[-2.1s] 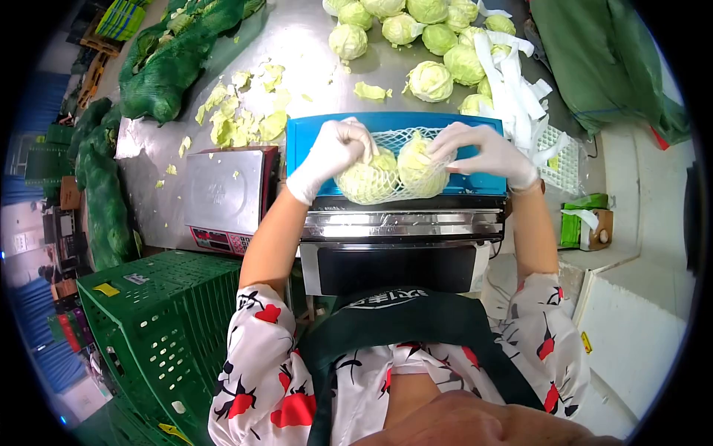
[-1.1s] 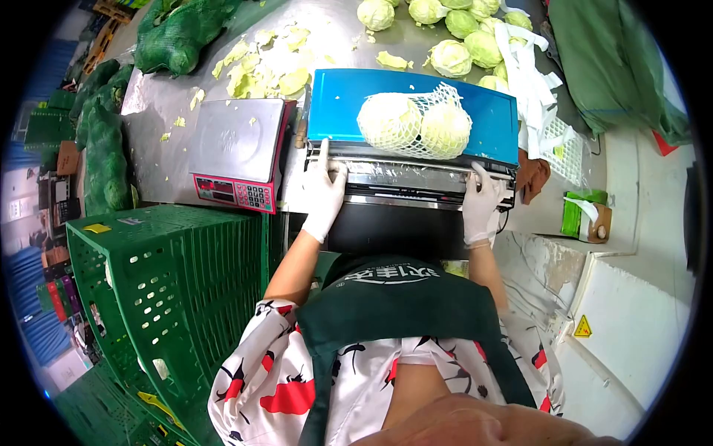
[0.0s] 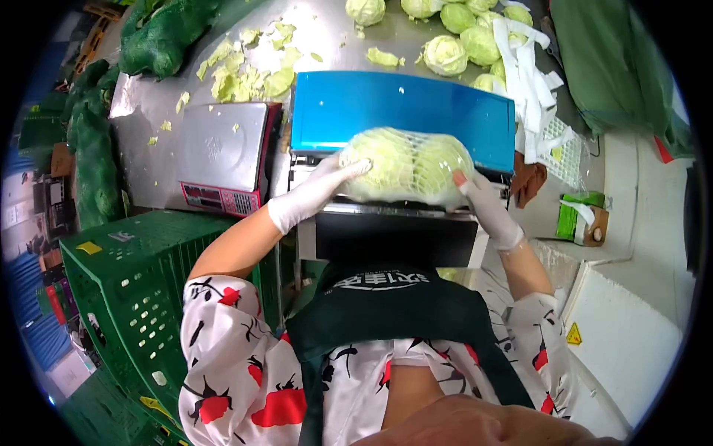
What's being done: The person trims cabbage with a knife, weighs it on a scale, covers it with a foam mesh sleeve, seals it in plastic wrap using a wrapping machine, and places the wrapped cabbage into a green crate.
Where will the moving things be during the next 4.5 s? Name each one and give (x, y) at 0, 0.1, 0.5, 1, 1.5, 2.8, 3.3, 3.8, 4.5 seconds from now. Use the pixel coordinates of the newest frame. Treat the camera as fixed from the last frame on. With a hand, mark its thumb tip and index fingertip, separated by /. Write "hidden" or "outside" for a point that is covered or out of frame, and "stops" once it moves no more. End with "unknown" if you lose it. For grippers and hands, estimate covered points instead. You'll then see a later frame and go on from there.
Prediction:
pair of cabbages in foam net: (405, 166) (403, 225) (385, 247) (385, 257) (390, 273) (162, 418) hidden hidden hidden
pale green cabbage: (444, 55) (444, 55) (444, 55) (444, 55) (444, 55) (444, 55) (444, 55) (444, 55) (441, 20)
clear plastic wrap sheet: (405, 169) (403, 222) (386, 243) (387, 255) (398, 268) (162, 419) hidden hidden hidden
left hand: (367, 171)/(370, 158) (364, 222)/(371, 209) (349, 239)/(361, 249) (313, 244)/(320, 237) (342, 255)/(350, 258) (138, 418)/(140, 414) (161, 358)/(131, 345) (418, 51)/(394, 26) (425, 0)/(446, 13)
right hand: (450, 186)/(444, 174) (449, 235)/(440, 220) (435, 247)/(418, 249) (455, 261)/(451, 264) (438, 256)/(420, 253) (220, 293)/(219, 279) (281, 267)/(271, 265) (515, 74)/(514, 69) (501, 18)/(506, 16)

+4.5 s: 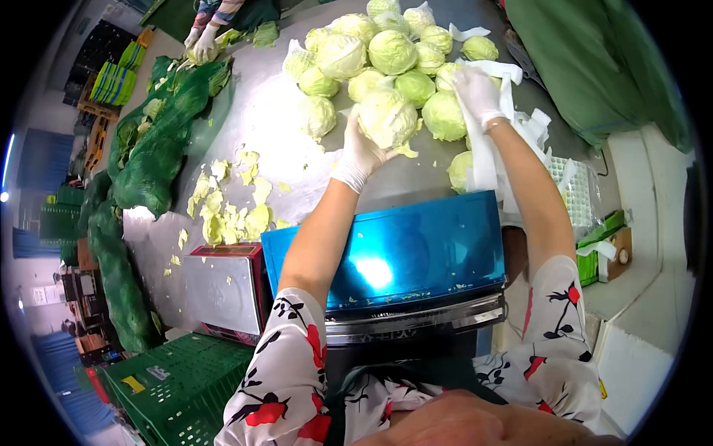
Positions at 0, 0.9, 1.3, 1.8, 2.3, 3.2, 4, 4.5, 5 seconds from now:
pale green cabbage: (387, 118) (198, 304) (210, 299) (210, 297) (210, 297) (210, 297) (240, 334) (366, 296) (352, 318)
white foam mesh sleeve: (481, 139) (325, 340) (300, 324) (261, 404) (288, 420) (225, 318) (229, 335) (360, 287) (350, 304)
left hand: (358, 106)/(390, 106) (172, 332)/(185, 288) (218, 307)/(187, 300) (239, 370)/(243, 360) (231, 382)/(229, 364) (219, 332)/(217, 323) (215, 327)/(224, 314) (334, 292)/(317, 261) (311, 340)/(281, 321)
right hand: (457, 77)/(462, 70) (246, 295)/(248, 286) (226, 248)/(228, 252) (214, 349)/(209, 338) (224, 357)/(220, 347) (201, 288)/(212, 273) (245, 292)/(243, 280) (391, 299)/(399, 275) (441, 325)/(463, 311)

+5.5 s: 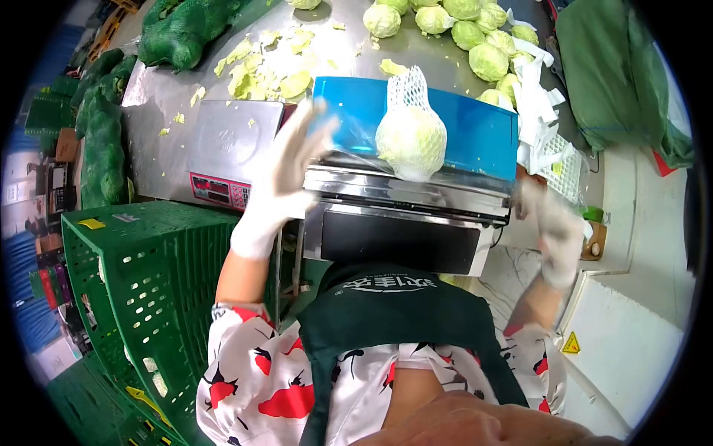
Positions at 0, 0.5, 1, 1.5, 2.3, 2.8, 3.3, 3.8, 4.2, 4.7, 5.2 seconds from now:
pale green cabbage: (411, 139) (413, 138) (390, 250) (388, 262) (379, 294) (102, 334) hidden hidden hidden hidden hidden
pale green cabbage: (381, 20) (381, 20) (381, 20) (381, 20) (381, 20) (381, 20) (381, 20) (381, 20) (384, 17) (321, 33) (227, 137)
white foam mesh sleeve: (411, 126) (413, 135) (390, 248) (388, 261) (378, 293) (100, 333) hidden hidden hidden hidden hidden
white foam mesh sleeve: hidden hidden hidden hidden hidden hidden hidden hidden (526, 111) (529, 91) (557, 80)
clear plastic wrap sheet: (396, 162) (411, 144) (396, 243) (388, 262) (398, 274) (111, 297) hidden hidden hidden hidden hidden
left hand: (334, 203)/(318, 120) (405, 152)/(402, 122) (377, 246)/(382, 257) (327, 251)/(335, 238) (364, 265)/(388, 257) (85, 390)/(78, 351) (47, 236)/(23, 222) (352, 34)/(327, 22) (398, 21)/(363, 9) (318, 34)/(309, 30) (219, 137)/(205, 133)
right hand: (522, 237)/(530, 194) (431, 157)/(426, 136) (412, 248)/(396, 256) (450, 268)/(443, 269) (398, 255)/(398, 232) (349, 231)/(335, 220) (360, 201)/(351, 195) (529, 88)/(530, 84) (525, 69)/(534, 73) (537, 64)/(536, 63) (585, 51)/(594, 53)

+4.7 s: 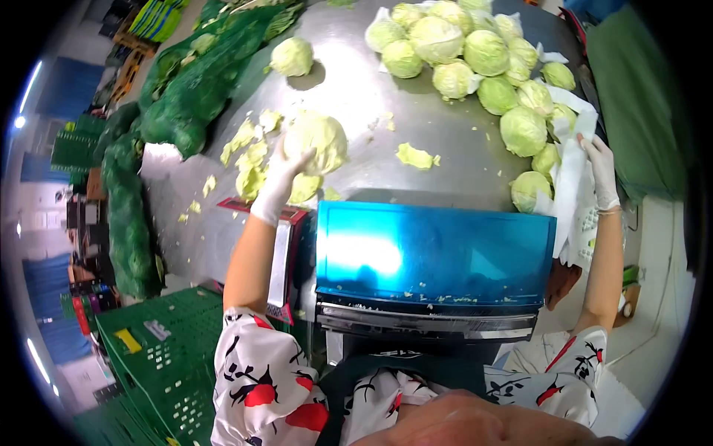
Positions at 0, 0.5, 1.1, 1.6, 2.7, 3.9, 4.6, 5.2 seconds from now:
pale green cabbage: (315, 143) (239, 260) (237, 265) (237, 265) (237, 265) (237, 265) (248, 296) (381, 307)
white foam mesh sleeve: (572, 178) (608, 181) (654, 178) (590, 228) (327, 415) (253, 353) (243, 291) (375, 297)
left hand: (310, 149)/(302, 133) (230, 261)/(217, 249) (241, 277)/(210, 256) (513, 282)/(519, 276) (280, 399)/(276, 381) (223, 359)/(226, 348) (215, 290)/(229, 279) (351, 278)/(369, 271)
right hand: (583, 141)/(581, 136) (647, 142)/(654, 137) unknown

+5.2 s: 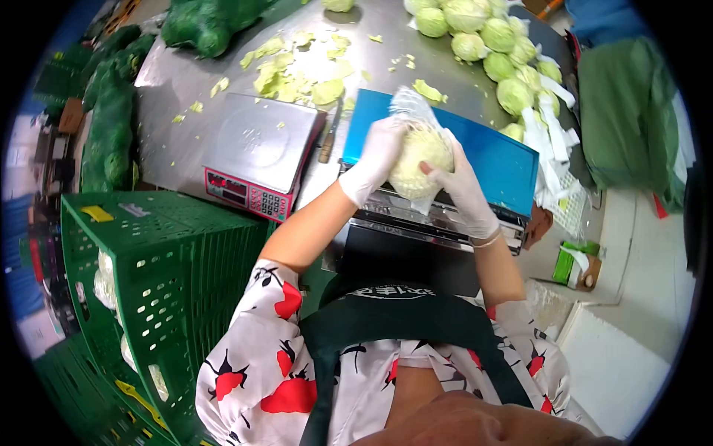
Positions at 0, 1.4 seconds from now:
pale green cabbage: (420, 163) (457, 162)
white foam mesh sleeve: (418, 151) (459, 154)
left hand: (405, 124)/(418, 124) (421, 188)/(434, 118)
right hand: (435, 156)/(442, 133) (474, 200)/(496, 137)

